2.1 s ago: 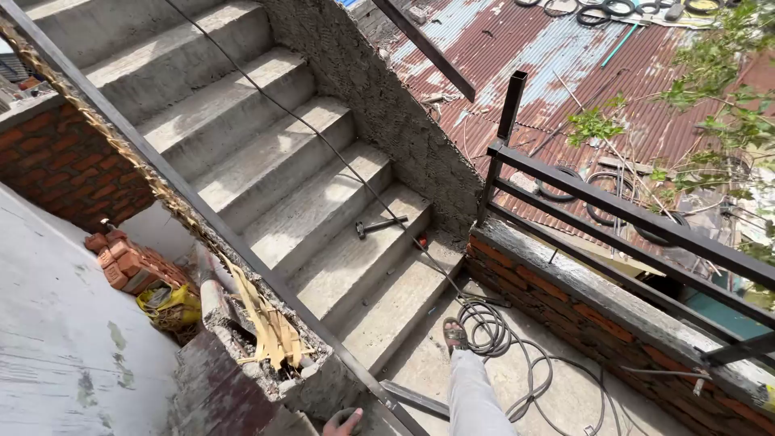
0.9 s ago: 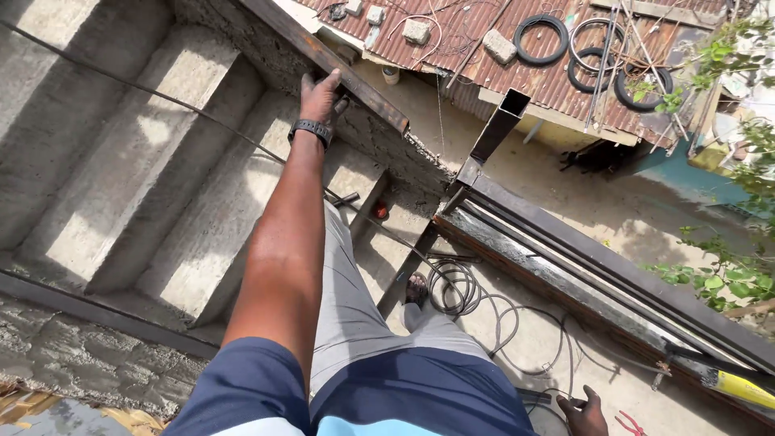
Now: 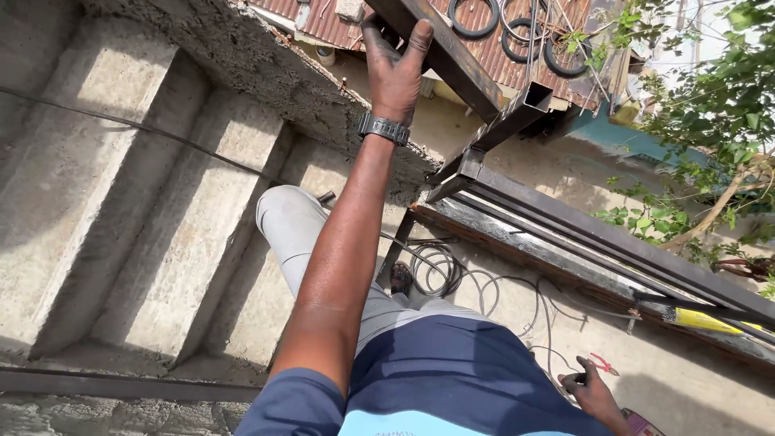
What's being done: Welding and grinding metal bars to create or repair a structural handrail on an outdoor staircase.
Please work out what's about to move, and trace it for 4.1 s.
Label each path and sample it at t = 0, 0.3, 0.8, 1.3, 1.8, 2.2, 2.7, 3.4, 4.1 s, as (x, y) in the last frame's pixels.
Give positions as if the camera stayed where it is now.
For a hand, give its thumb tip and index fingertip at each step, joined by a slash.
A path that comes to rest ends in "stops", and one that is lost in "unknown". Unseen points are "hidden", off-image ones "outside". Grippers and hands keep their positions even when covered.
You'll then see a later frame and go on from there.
long rusty square steel tube: (434, 46) (431, 52) (431, 34) outside outside outside outside outside outside
left hand: (424, 30)/(391, 4) (426, 38)/(397, 14) (426, 35)/(403, 11) (422, 43)/(406, 21) (431, 36)/(422, 29) (437, 29)/(430, 22) (436, 26)/(430, 17) (444, 20)/(436, 13) (437, 30)/(426, 15)
right hand: (560, 376)/(580, 360) (555, 373)/(575, 354) (541, 370)/(562, 353) (527, 289)/(548, 261) (491, 129)/(512, 103) (495, 134)/(515, 130) (497, 134)/(509, 126) (498, 131)/(515, 120) (490, 156)/(535, 125)

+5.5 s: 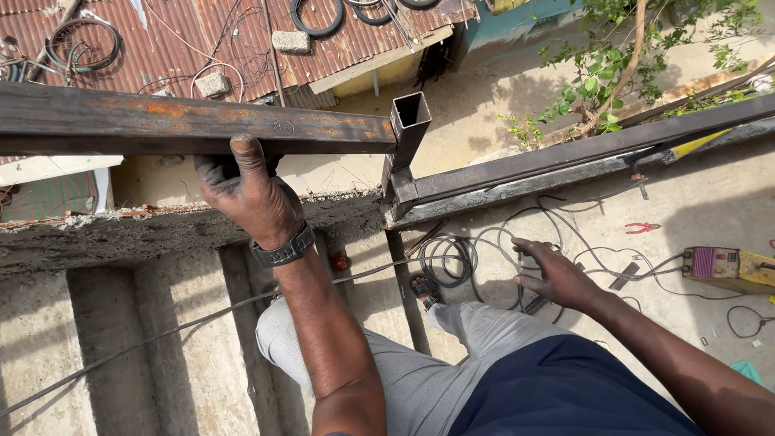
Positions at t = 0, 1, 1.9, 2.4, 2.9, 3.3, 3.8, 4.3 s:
long rusty square steel tube: (200, 126) (217, 119) (176, 112) (149, 116) (18, 167) (82, 337) hidden hidden
left hand: (238, 145)/(209, 126) (248, 134)/(251, 126) (239, 126)/(227, 114) (231, 135)/(209, 118) (252, 172)/(235, 162) (300, 298)/(277, 271) unknown
right hand: (514, 280)/(512, 239) (391, 153)/(393, 115) (394, 150)/(394, 116) (392, 155)/(390, 119) (441, 214)/(441, 99) (452, 316)/(428, 222) unknown

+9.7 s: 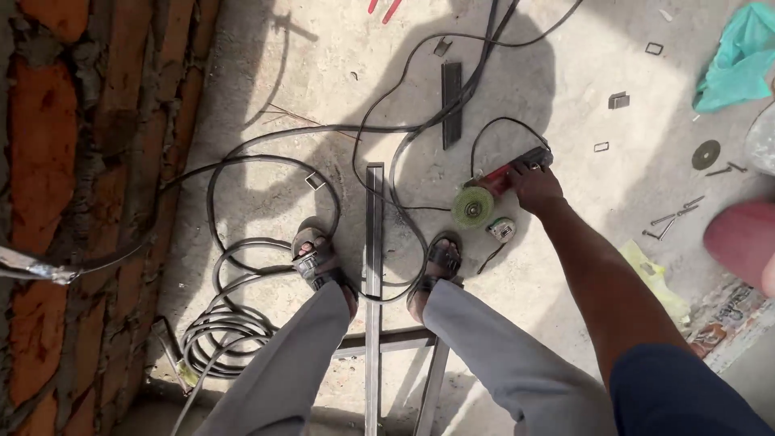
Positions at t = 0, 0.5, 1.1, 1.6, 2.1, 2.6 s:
red angle grinder with green disc: (499, 182) (478, 195) outside hidden hidden hidden
right hand: (521, 192)/(512, 171) (493, 222)/(492, 201) outside unknown

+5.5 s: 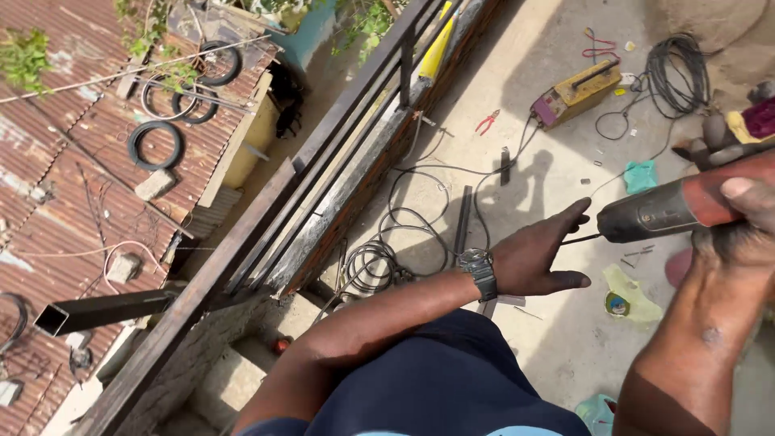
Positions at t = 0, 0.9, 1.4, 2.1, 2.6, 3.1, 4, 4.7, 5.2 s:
long rusty square steel tube: (191, 303) (191, 303) (116, 400) outside outside outside (12, 334) (54, 319) (46, 330)
red angle grinder with green disc: (702, 200) (504, 179) (538, 222) (501, 261) hidden hidden (292, 141) (295, 146) (307, 150)
left hand: (587, 286)/(585, 200) (435, 266)/(408, 215) (264, 272)/(240, 262) (265, 277)/(238, 236) (193, 226)/(189, 207) (148, 274)/(137, 254) (91, 330)/(67, 327) (105, 329)/(62, 319) (118, 328)/(65, 319)
right hand: (763, 179)/outside (496, 188)/(499, 165) (524, 234)/(531, 216) (494, 275)/(494, 263) unknown

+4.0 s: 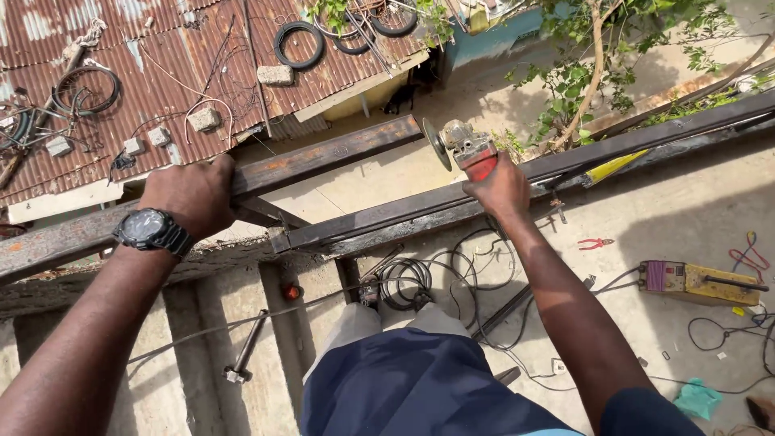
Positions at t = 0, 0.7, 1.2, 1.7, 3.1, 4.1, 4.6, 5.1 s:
red angle grinder with green disc: (472, 157) (468, 162) (474, 171) (500, 190) (482, 168) stops
left hand: (234, 200)/(218, 183) (243, 206)/(219, 174) (254, 215)/(224, 177) (222, 216)/(230, 180) (239, 210)/(208, 181) (243, 206)/(213, 181) stops
right hand: (466, 189)/(497, 163) (461, 188)/(481, 160) (465, 197)/(482, 173) (489, 215)/(505, 188) (468, 194)/(478, 167) (468, 194)/(476, 168) stops

